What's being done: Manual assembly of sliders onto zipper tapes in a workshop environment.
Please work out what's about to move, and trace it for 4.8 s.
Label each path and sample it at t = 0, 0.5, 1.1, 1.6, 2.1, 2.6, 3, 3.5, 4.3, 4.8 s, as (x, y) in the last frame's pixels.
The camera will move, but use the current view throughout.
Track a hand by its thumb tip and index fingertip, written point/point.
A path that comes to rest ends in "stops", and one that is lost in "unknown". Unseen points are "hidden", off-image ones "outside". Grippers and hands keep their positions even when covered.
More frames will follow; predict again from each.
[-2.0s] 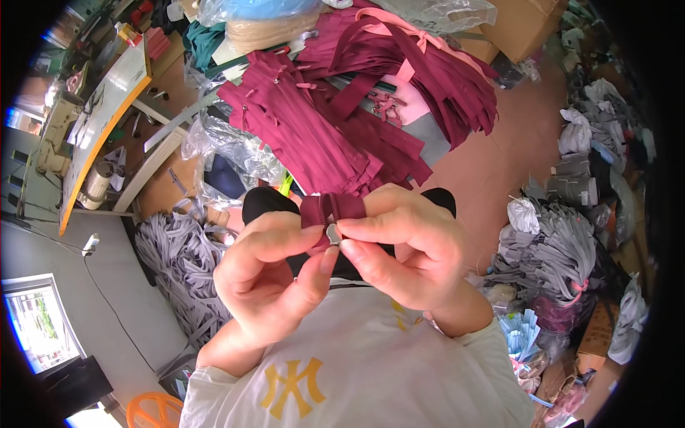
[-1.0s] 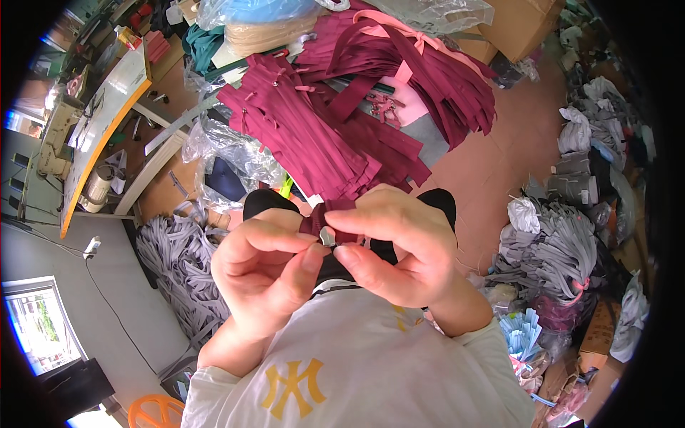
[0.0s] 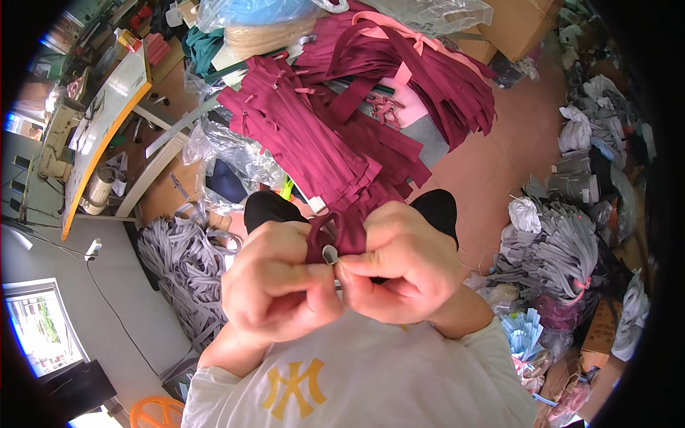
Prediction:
maroon zipper tape: (336, 230) (331, 216) (328, 225) (316, 233) (317, 247) (294, 224) (312, 223) (282, 206) (280, 148) (303, 140)
metal zipper slider with pink pull: (330, 254) (322, 233) (307, 206) (302, 213) (308, 217) (302, 226) (308, 222) (301, 239) hidden hidden
left hand: (329, 267)/(316, 268) (311, 256)/(299, 240) (291, 229)/(287, 215) (278, 206)/(292, 208) (284, 205)/(298, 219) (256, 178)/(272, 184) (284, 191)/(289, 200) (243, 171)/(255, 179) (251, 113)/(231, 97) (291, 96)/(272, 74)
right hand: (342, 261)/(352, 260) (343, 249)/(343, 231) (335, 256)/(352, 170) (330, 238)/(334, 225) (327, 239)/(334, 224) (321, 245)/(324, 233) (328, 231)/(332, 221) (320, 270)/(315, 192) (320, 191)/(321, 155) (322, 169)/(325, 143)

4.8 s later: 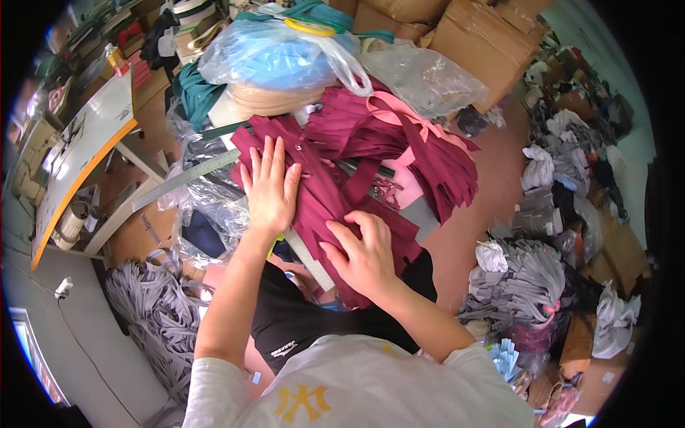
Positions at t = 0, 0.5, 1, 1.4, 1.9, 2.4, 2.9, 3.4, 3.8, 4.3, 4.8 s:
maroon zipper tape: hidden hidden hidden hidden (413, 166) (293, 279) (276, 316) (327, 286) (342, 297) (347, 295) (351, 305)
metal zipper slider with pink pull: hidden hidden hidden hidden hidden hidden (404, 160) (387, 264) (373, 288) (376, 289) (396, 271)
left hand: (297, 168)/(277, 140) (300, 171)/(289, 149) (298, 235)/(290, 223) (266, 216)/(261, 199) (334, 287)/(352, 256) (245, 243)/(258, 214) (243, 301)/(268, 280) (350, 287)/(348, 265) (366, 300)/(366, 286) (375, 300)/(375, 292) (339, 288)/(348, 289)
right hand: (328, 246)/(333, 223) (339, 257)/(343, 225) (338, 257)/(346, 221) (380, 213)/(387, 195) (434, 185)/(439, 172) (390, 281)/(390, 273) (410, 160)/(414, 160) (402, 259)/(407, 239) (388, 298)/(384, 275) (388, 298)/(382, 286) (407, 274)/(393, 263)

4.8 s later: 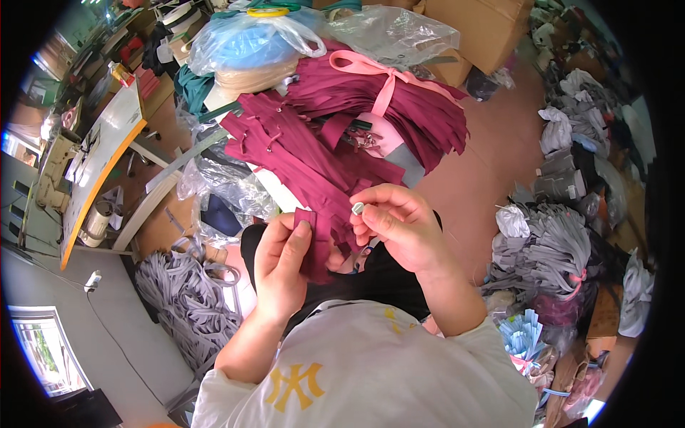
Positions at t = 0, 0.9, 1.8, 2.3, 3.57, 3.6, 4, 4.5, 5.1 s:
maroon zipper tape: (314, 244) (331, 245) (335, 236) (338, 252) (319, 242) (320, 243) (325, 249) stops
metal zipper slider with pink pull: (358, 209) (351, 225) (346, 219) (338, 229) (359, 216) (358, 217) (352, 221) (355, 222) (341, 228)
left hand: (298, 226)/(311, 229) (319, 243)/(323, 236) (334, 243)/(337, 235) (331, 240)/(331, 237) (311, 242)/(311, 226) (313, 242)/(313, 227) (321, 249)/(323, 238) stops
right hand: (368, 211)/(354, 200) (346, 236)/(338, 222) (351, 229)/(345, 218) (342, 236)/(344, 232) (371, 220)/(362, 200) (369, 219)/(362, 198) (365, 217)/(347, 194) (367, 225)/(349, 205) (353, 228)/(345, 214)

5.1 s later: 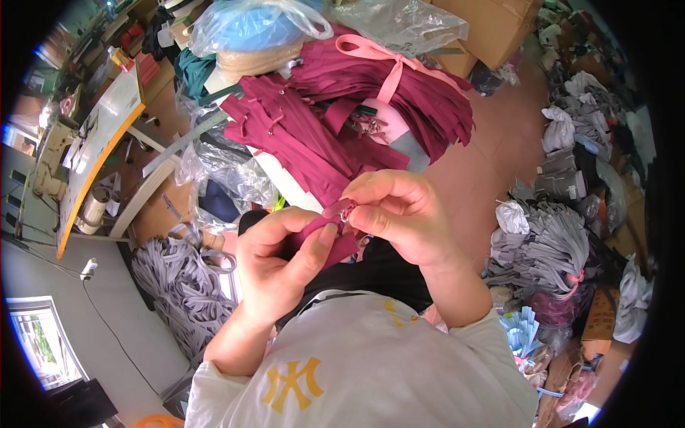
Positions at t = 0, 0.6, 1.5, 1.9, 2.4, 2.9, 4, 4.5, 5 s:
maroon zipper tape: (330, 238) (327, 227) (326, 226) (328, 227) (323, 227) (327, 227) (320, 250) (328, 250) (326, 248)
metal zipper slider with pink pull: (346, 214) (327, 200) (314, 200) (313, 208) (306, 216) (307, 228) (322, 250) (335, 259) (331, 246)
left hand: (324, 234)/(325, 224) (312, 224)/(311, 206) (302, 213)/(294, 183) (299, 216)/(301, 192) (300, 226)/(298, 207) (305, 237)/(298, 223) (310, 251)/(298, 238) (325, 266)/(329, 264) (318, 254)/(324, 249)
right hand: (358, 214)/(351, 198) (347, 225)/(339, 201) (336, 216)/(343, 198) (332, 226)/(346, 184) (331, 231)/(337, 187) (334, 235)/(350, 205) (344, 243)/(371, 226) (351, 251)/(372, 245) (345, 249)/(375, 241)

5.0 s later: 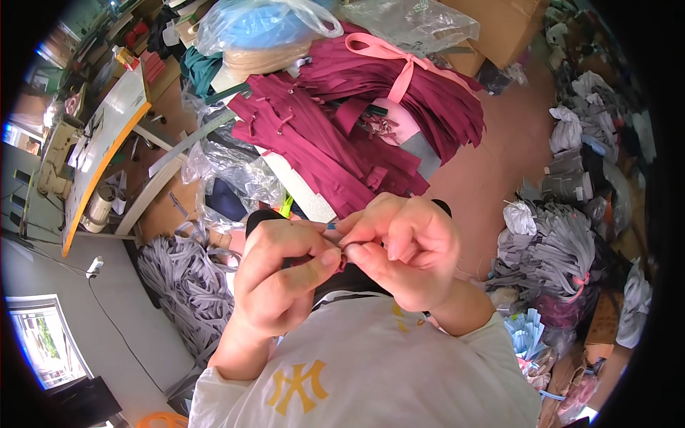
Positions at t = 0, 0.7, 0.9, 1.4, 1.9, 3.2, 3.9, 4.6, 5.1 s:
maroon zipper tape: (337, 255) (333, 254) (325, 250) (327, 230) (329, 230) (325, 222) (330, 226) (328, 229) (327, 239)
metal zipper slider with pink pull: (342, 253) (341, 269) (338, 260) (339, 255) (336, 258) (331, 238) (329, 234) (332, 246) (312, 221)
left hand: (328, 260)/(336, 256) (327, 278)/(330, 271) (320, 272)/(324, 263) (327, 274)/(319, 247) (327, 266)/(322, 260) (326, 262)/(314, 239) (325, 261)/(316, 247) (334, 268)/(329, 267) (288, 238)/(285, 230)
right hand: (356, 255)/(387, 249) (356, 263)/(358, 230) (346, 273)/(339, 247) (350, 259)/(346, 243) (349, 266)/(345, 249) (346, 251)/(339, 230) (346, 248)/(337, 228) (348, 252)/(344, 243) (341, 251)/(329, 203)

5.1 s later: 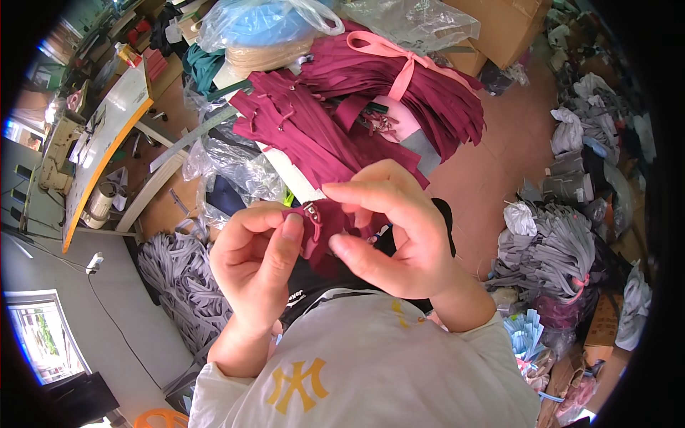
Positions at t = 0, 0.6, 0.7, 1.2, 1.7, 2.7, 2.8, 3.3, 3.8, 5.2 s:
maroon zipper tape: (326, 230) (324, 233) (323, 234) (335, 238) (334, 237) (317, 237) (320, 244) (329, 238) (336, 243) (316, 222)
metal zipper slider with pink pull: (311, 212) (311, 214) (311, 220) (320, 227) (320, 224) (320, 237) (324, 244) (336, 236) (321, 214) (308, 214)
left hand: (287, 229)/(285, 221) (282, 227)/(291, 209) (289, 226)/(295, 201) (307, 241)/(304, 224) (311, 239)/(305, 215) (328, 259)/(315, 225) (332, 263)/(320, 235) (337, 252)/(329, 227) (298, 223)/(306, 217) (263, 174)/(275, 176)
right hand: (340, 243)/(329, 193) (334, 238)/(329, 164) (335, 239)/(332, 168) (342, 236)/(350, 173) (343, 238)/(360, 198) (336, 239)/(343, 230) (336, 243)/(343, 234) (354, 242)/(355, 229) (355, 216)/(337, 197) (332, 237)/(335, 229)

